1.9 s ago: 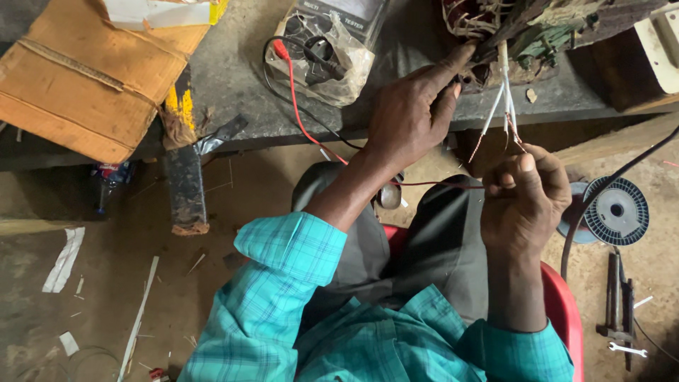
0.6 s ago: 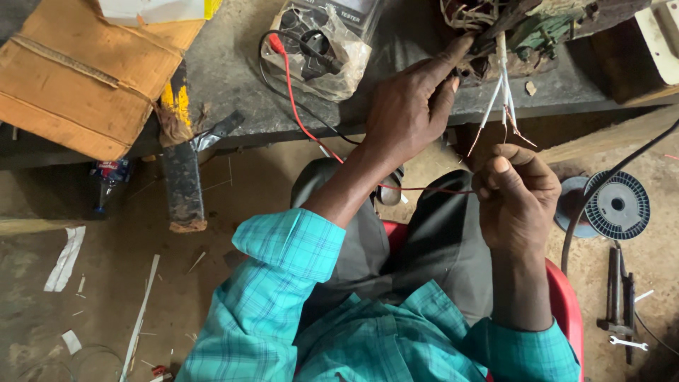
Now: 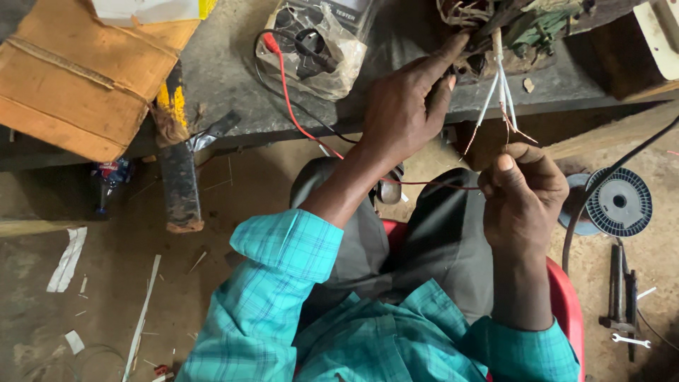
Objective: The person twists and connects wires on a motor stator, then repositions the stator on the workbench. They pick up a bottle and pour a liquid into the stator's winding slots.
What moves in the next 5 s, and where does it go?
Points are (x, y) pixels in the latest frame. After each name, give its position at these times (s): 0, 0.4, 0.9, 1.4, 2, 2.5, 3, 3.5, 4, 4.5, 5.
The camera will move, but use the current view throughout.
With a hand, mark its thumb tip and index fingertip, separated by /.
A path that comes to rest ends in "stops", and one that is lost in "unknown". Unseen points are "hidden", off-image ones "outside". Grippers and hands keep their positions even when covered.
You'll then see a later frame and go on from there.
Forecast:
left hand: (453, 80)/(462, 31) (453, 79)/(462, 31) (449, 78)/(457, 34) (445, 75)/(454, 28) (442, 75)/(451, 29) (443, 77)/(451, 31) (442, 78)/(450, 32) (439, 78)/(446, 33) (435, 75)/(442, 30) (432, 73)/(441, 33) (432, 130)/(433, 121)
right hand: (505, 158)/(508, 152) (502, 166)/(503, 163) (506, 159)/(507, 151) (468, 129)/(458, 126) (488, 142)/(480, 146) (472, 142)/(475, 134) (477, 143)/(470, 153) (511, 139)/(524, 127) (478, 119)/(483, 119) (473, 124)/(482, 127) (477, 119)/(484, 113)

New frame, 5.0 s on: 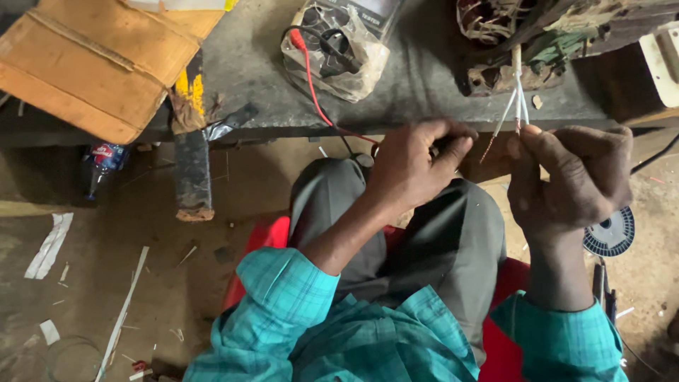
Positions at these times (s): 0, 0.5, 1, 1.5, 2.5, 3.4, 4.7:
left hand: (463, 143)/(463, 135) (487, 153)/(480, 153) (484, 151)/(471, 157) (486, 153)/(481, 154) (517, 175)/(516, 161) (509, 170)/(505, 166) (501, 176)/(504, 166)
right hand: (515, 139)/(525, 133) (516, 141)/(525, 141) (521, 139)/(532, 141) (527, 150)/(542, 142) (555, 168)/(550, 157) (562, 166)/(556, 159) (528, 176)/(529, 158)

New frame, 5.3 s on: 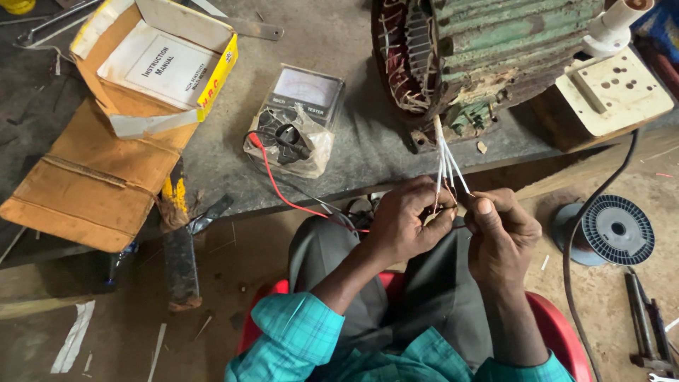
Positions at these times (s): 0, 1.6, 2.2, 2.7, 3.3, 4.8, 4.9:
analog multimeter with red and black leads: (297, 119) (265, 100) (108, 49) hidden hidden hidden hidden
white socket board with bulb holder: (610, 87) (610, 87) (610, 87) (610, 87) (610, 87) outside outside
left hand: (452, 214)/(449, 205) (221, 145)/(219, 138) (140, 97)/(80, 35) unknown
right hand: (483, 205)/(478, 197) (464, 235)/(458, 242) (391, 270)/(393, 260) (418, 249)/(415, 236) (463, 258)/(471, 241) outside outside

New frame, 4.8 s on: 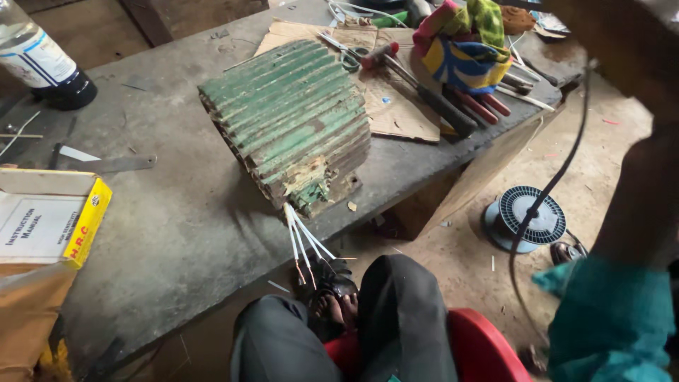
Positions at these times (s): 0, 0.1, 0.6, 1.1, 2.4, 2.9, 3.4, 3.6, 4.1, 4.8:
green ribbed motor stator with white wires: (289, 122) (289, 122) (289, 122) (289, 122) (301, 164) (306, 165) (301, 160) (298, 156) (302, 153) (309, 148)
white socket board with bulb holder: (631, 48) (634, 37) (592, 22) (576, 32) hidden hidden hidden (545, 92) stops
yellow cardboard box with manual: (37, 233) (37, 233) (37, 233) (37, 233) (37, 233) (56, 264) outside hidden hidden hidden
red-headed hammer with black grip: (414, 82) (414, 82) (414, 82) (414, 82) (36, 257) (158, 233) (18, 297) (32, 283) outside outside
left hand: (243, 357)/(226, 330) (242, 358)/(225, 331) (216, 371)/(204, 341) (177, 282)/(159, 229) (72, 245)/(67, 239) (154, 245)/(157, 220) (16, 307)/outside (76, 267)/(56, 245) unknown
right hand: (629, 89)/(651, 82) (615, 72)/(639, 64) (571, 60)/(598, 51) (552, 81)/(589, 68) (293, 160)/(296, 133) (308, 152)/(324, 133) (292, 148)/(301, 109) (347, 127)/(346, 105) (442, 148)/(460, 125) (418, 151)/(435, 133)

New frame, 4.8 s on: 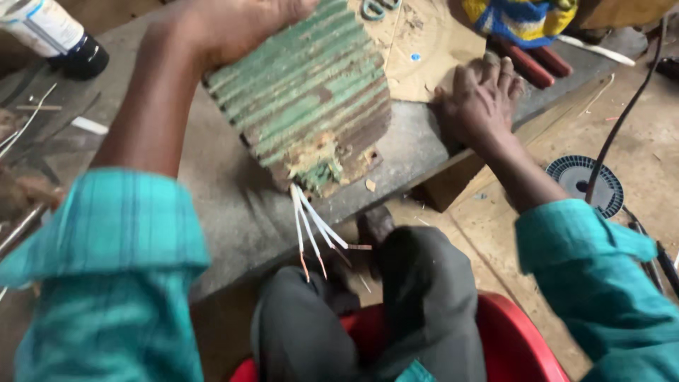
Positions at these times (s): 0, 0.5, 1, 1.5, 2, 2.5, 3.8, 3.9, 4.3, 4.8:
green ribbed motor stator with white wires: (302, 98) outside hidden hidden hidden hidden hidden hidden hidden outside
green-handled scissors: (380, 6) outside outside hidden hidden outside outside stops
left hand: (315, 7)/(289, 13) (275, 15)/outside outside outside outside/(71, 0) outside/(98, 9) outside outside outside outside
right hand: (440, 89)/(463, 65) (366, 31)/outside (348, 15)/outside outside outside outside outside outside outside/(491, 37) outside/(459, 32)

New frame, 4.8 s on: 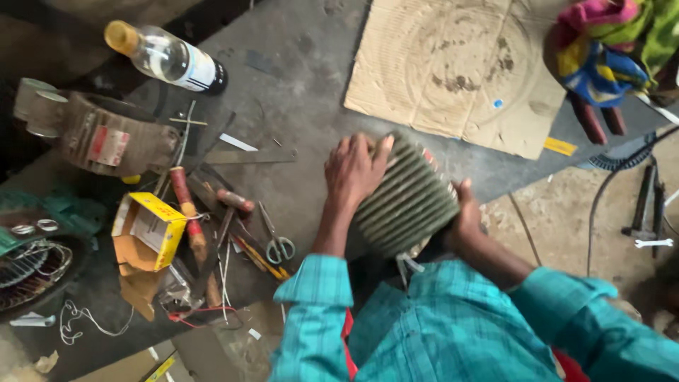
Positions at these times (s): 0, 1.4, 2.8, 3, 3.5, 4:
green ribbed motor stator with white wires: (401, 196) (285, 247) (283, 206) (307, 174) (342, 162) (363, 148)
stained flat cardboard sheet: (462, 62) (448, 77) (405, 115) stops
multicolored cloth: (613, 48) (630, 71) (583, 93) stops
left hand: (387, 139)/(367, 146) (248, 219)/(238, 223) (249, 185)/(262, 178) (276, 156)/(280, 149) (339, 116)/(316, 119) (390, 95)/(358, 93)
right hand: (467, 180)/(440, 179) (500, 161)/(498, 154) (290, 269)/(269, 217) (300, 227)/(298, 164) (368, 166)/(360, 117) (414, 150)/(408, 106)

